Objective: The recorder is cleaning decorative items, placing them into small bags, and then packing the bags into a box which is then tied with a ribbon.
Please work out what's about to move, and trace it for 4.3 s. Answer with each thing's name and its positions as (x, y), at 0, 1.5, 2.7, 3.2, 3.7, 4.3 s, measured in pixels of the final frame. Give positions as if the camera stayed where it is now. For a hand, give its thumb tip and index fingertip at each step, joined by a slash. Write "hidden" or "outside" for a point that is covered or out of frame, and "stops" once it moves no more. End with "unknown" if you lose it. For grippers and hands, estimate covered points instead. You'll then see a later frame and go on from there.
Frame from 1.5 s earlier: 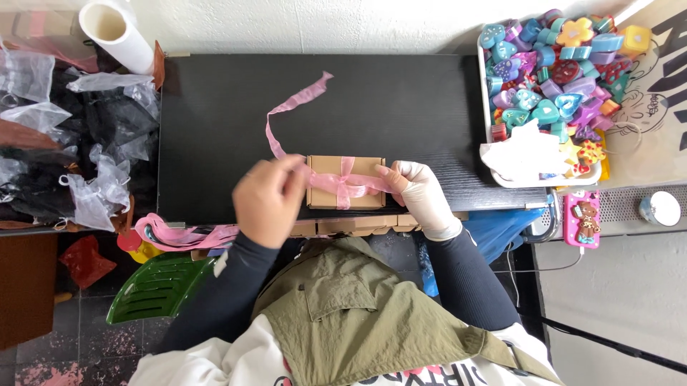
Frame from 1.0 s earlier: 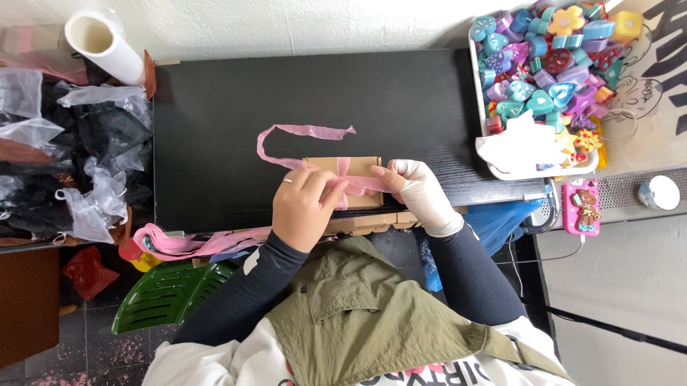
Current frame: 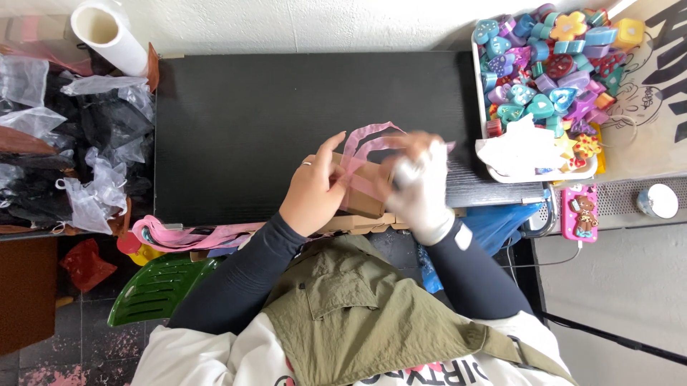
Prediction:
small brown cardboard box: (360, 186) (364, 180) (368, 174) (357, 176) (353, 180) (363, 179)
sheer pink ribbon: (351, 163) (355, 175) (356, 175) (351, 174) (349, 175) (357, 177)
left hand: (345, 177)/(342, 138) (351, 178)/(350, 153) (356, 180)/(352, 157) (357, 193)/(349, 144) (338, 198)/(314, 196) (304, 192)/(290, 201)
right hand: (375, 170)/(388, 174) (364, 199)/(365, 193) (479, 191)/(455, 202) (388, 196)/(388, 168) (367, 184)/(383, 173) (388, 168)/(398, 170)

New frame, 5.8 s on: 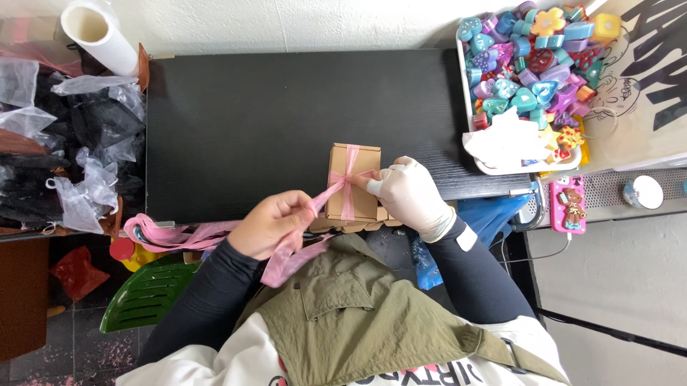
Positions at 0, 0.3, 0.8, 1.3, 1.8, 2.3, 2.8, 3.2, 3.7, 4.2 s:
small brown cardboard box: (353, 182) (353, 182) (353, 182) (353, 182) (353, 182) (353, 184) (356, 188) (353, 185) (351, 197) (357, 201)
sheer pink ribbon: (343, 182) (343, 181) (342, 180) (345, 186) (351, 176) (352, 187) (360, 189) (353, 190) (352, 201) (356, 194)
left hand: (307, 212)/(308, 216) (292, 203)/(297, 208) (287, 190)/(294, 192) (323, 200)/(343, 192) (347, 181)/(354, 168) (347, 185)/(337, 179) (350, 188)/(343, 183) (351, 186)/(345, 143) (347, 192)/(352, 191) (359, 194)/(352, 168)
right hand: (376, 190)/(355, 175) (374, 190)/(353, 174) (377, 187)/(352, 175) (375, 187)/(354, 176) (375, 187)/(357, 178) (374, 172)/(371, 141) (406, 183)/(405, 199) (353, 180)/(350, 182) (369, 203)/(369, 198) (361, 194)/(380, 193)

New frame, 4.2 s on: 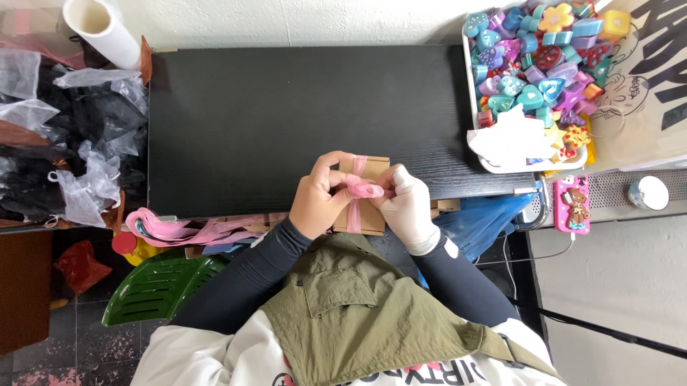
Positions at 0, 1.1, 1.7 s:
left hand: (362, 188)/(355, 162) (323, 183)/(303, 169) (325, 183)/(309, 169)
right hand: (364, 189)/(383, 187) (394, 170)/(392, 175) (420, 182)/(408, 161)

